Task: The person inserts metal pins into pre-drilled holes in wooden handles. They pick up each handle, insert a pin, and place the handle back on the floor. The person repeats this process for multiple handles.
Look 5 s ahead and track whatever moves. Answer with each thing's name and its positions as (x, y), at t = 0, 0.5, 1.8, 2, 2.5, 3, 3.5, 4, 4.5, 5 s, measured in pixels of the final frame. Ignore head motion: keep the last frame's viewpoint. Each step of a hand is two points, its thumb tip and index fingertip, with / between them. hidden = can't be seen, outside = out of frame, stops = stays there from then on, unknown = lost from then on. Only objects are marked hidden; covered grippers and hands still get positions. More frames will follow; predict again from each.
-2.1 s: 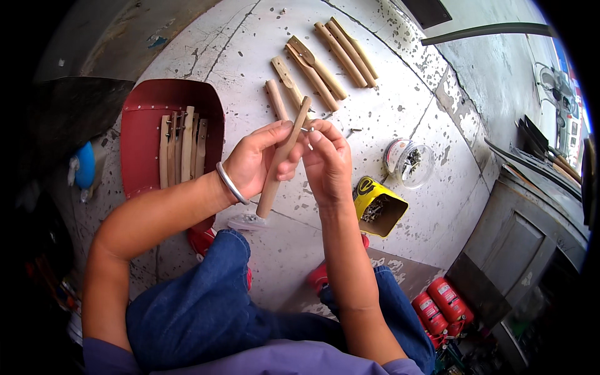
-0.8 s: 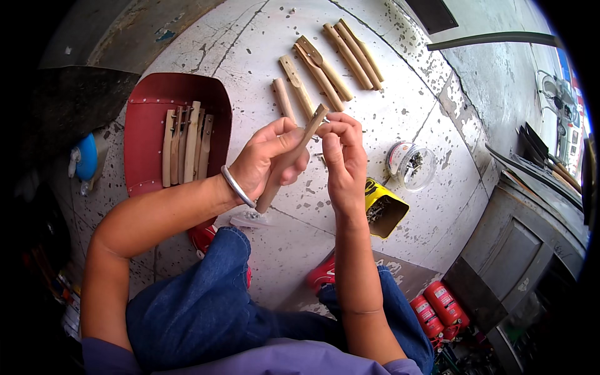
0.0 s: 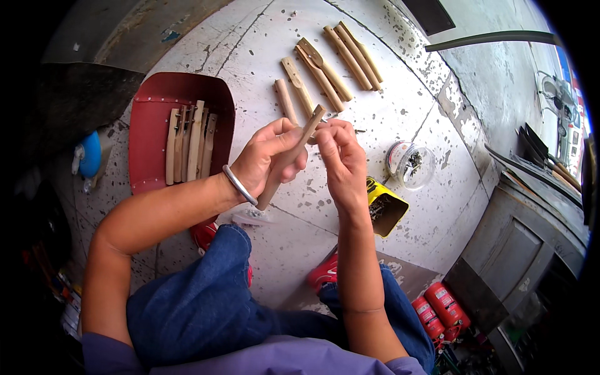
wooden handle with drilled holes: (291, 157) (293, 158) (291, 164) (291, 166) (273, 168) (268, 170) (197, 149) (195, 139) stops
wooden handle with drilled holes: (321, 80) (321, 80) (321, 80) (321, 80) (321, 80) (321, 80) (320, 77) (281, 92) (247, 119) (262, 128)
left hand: (297, 126)/(296, 136) (299, 126)/(299, 138) (296, 130)/(299, 143) (295, 132)/(298, 145) (279, 135)/(279, 148) (276, 137)/(277, 149) (197, 130)/(196, 134) (247, 105)/(248, 87) (257, 129)/(255, 99) (265, 135)/(275, 107)
right hand: (318, 139)/(316, 136) (318, 138)/(318, 138) (314, 144)/(319, 139) (312, 146)/(315, 143) (302, 143)/(301, 142) (293, 149)/(293, 146) (329, 101)/(339, 96) (294, 125)/(291, 123) (272, 134)/(284, 119) (284, 128)/(286, 123)

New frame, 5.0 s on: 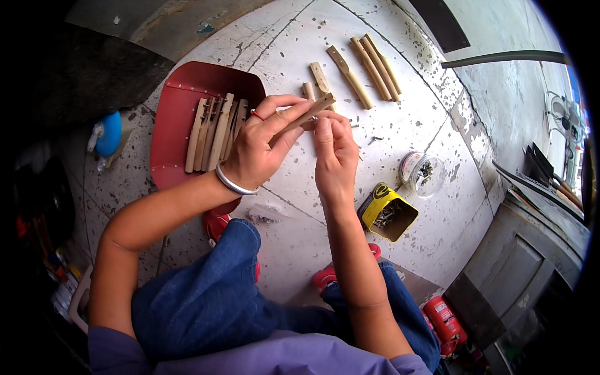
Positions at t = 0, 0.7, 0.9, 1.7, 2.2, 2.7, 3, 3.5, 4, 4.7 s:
wooden handle with drilled holes: (300, 120) (300, 123) (300, 124) (297, 125) (299, 129) (285, 142) (286, 163) (280, 168) (282, 163) (280, 174)
small metal screw: hidden hidden hidden hidden hidden hidden (354, 127) (312, 130) (310, 130) (307, 131)
left hand: (298, 129)/(311, 103) (296, 131)/(312, 106) (298, 132)/(311, 107) (293, 134)/(303, 109) (292, 136)/(304, 110) (298, 136)/(303, 122) (303, 147)/(308, 129) (302, 146)/(308, 131) (299, 128)/(307, 149) (288, 114)/(302, 149)
right hand: (316, 124)/(317, 120) (313, 125)/(315, 122) (312, 127)/(312, 124) (305, 125)/(306, 123) (308, 127)/(309, 124) (372, 140)/(378, 144) (359, 133)/(362, 129) (316, 132)/(320, 129) (354, 122)/(355, 120) (318, 133)/(328, 124)

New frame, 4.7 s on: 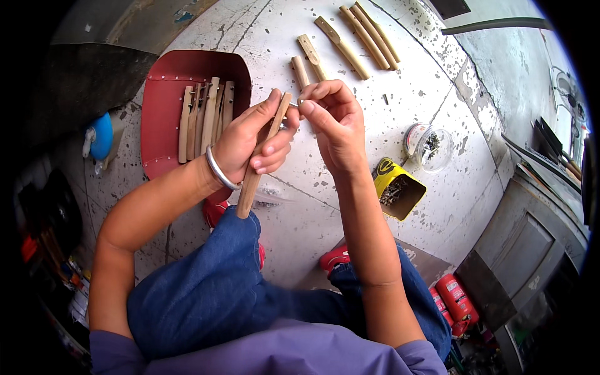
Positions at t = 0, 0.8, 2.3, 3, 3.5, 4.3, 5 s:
wooden handle with drilled holes: (263, 155) (262, 151) (263, 154) (261, 149) (257, 149) (262, 154) (264, 207)
small metal screw: (293, 105) (291, 105) hidden (289, 111) (280, 113) (285, 117) (282, 97)
left hand: (271, 88)/(289, 125) (269, 89)/(284, 118) (268, 94)/(286, 122) (269, 94)/(279, 118) (257, 96)/(268, 114) (267, 98)/(278, 113) (259, 85)/(293, 111)
right hand: (307, 106)/(318, 96) (294, 110)/(298, 101) (286, 122)/(303, 105) (288, 119)/(296, 116) (285, 119)/(294, 114) (296, 121)/(297, 119) (436, 156)/(436, 153)

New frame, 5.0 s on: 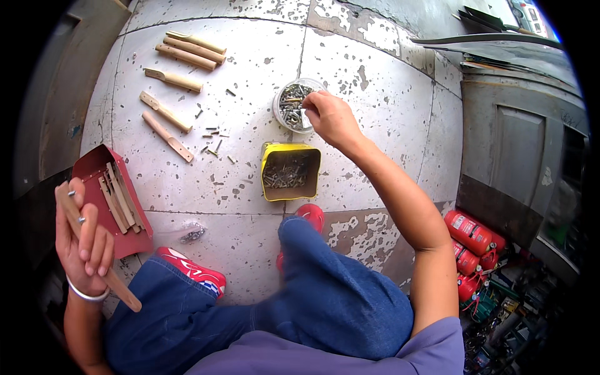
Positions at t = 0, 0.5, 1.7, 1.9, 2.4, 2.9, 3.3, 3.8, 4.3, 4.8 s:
wooden handle with drilled holes: (95, 251) (126, 279) (132, 276) (131, 280) (150, 266) (250, 193) (245, 191) (260, 177) (275, 166) (271, 146)
small metal screw: (71, 193) (99, 226) (113, 231) (110, 235) (135, 229) (263, 195) (277, 200) (279, 173) (290, 158) (277, 143)
brass-coloured bolt: hidden hidden hidden hidden hidden (274, 162) (287, 180) (289, 159) (300, 152) (300, 135)
left hand: (63, 196)/(76, 197) (85, 225)/(102, 229) (99, 223)/(116, 234) (96, 226)/(114, 237) (115, 221)/(137, 235) (276, 199)/(260, 166) (275, 182)/(283, 170) (280, 167)/(279, 157) (289, 162)/(291, 146) (290, 141)/(282, 135)
right hand: (310, 110)/(309, 106) (295, 108)/(289, 103) (291, 122)/(290, 111) (291, 130)/(290, 124) (295, 117)/(291, 112) (279, 170)/(278, 165) (289, 179)/(285, 179) (299, 158)/(294, 154) (308, 152)/(299, 151) (319, 141)/(315, 135)

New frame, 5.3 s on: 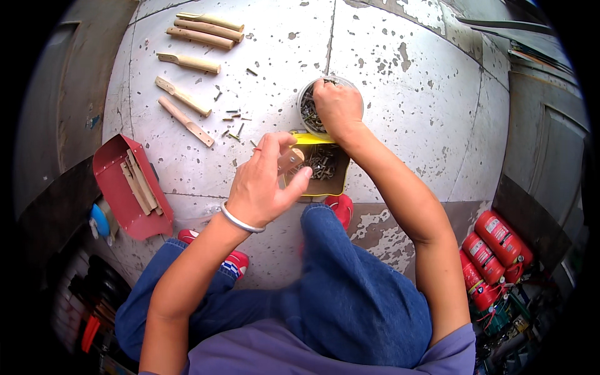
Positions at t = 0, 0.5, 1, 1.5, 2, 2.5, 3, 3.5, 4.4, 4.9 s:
wooden handle with drilled holes: (286, 163) (288, 210) (281, 203) (286, 196) (281, 204) (281, 204) (283, 197) (284, 206) stops
left hand: (304, 165)/(292, 142) (315, 205)/(322, 200) (300, 202)/(306, 195) (284, 166)/(299, 179) (274, 162)/(296, 171) (275, 163)/(297, 174) (282, 166)/(290, 178) (275, 168)/(295, 177) (274, 167)/(297, 176) (274, 165)/(301, 177)
right hand: (325, 94)/(325, 91) (328, 98)/(328, 96) (250, 108)/(251, 106) (312, 166)/(302, 156) (307, 169)/(301, 154) (307, 173)/(305, 145) (308, 174)/(309, 150) (310, 177)/(315, 153) (308, 179)/(307, 171) (305, 182)/(307, 171)

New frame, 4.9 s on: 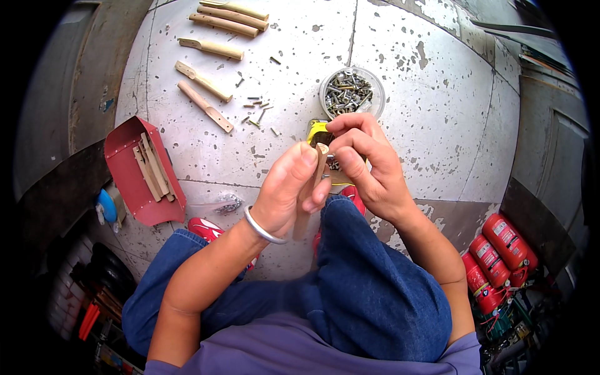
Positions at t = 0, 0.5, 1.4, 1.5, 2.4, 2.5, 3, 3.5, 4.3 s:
wooden handle with drilled holes: (310, 190) (308, 186) (302, 180) (302, 180) (306, 177) (307, 179) (308, 177) (306, 180) (178, 176)
left hand: (304, 143)/(328, 159) (301, 138)/(326, 153) (293, 132)/(317, 148) (293, 131)/(317, 147) (300, 134)/(323, 151) (299, 133)/(322, 150) (298, 133)/(324, 150) (297, 134)/(322, 148) (168, 140)/(174, 146)
right hand: (334, 163)/(336, 153) (331, 158)/(334, 143) (321, 144)/(323, 136) (324, 145)/(323, 137) (329, 144)/(324, 138) (329, 143)/(322, 140) (329, 143)/(323, 140) (325, 146)/(321, 143) (333, 129)/(337, 89)

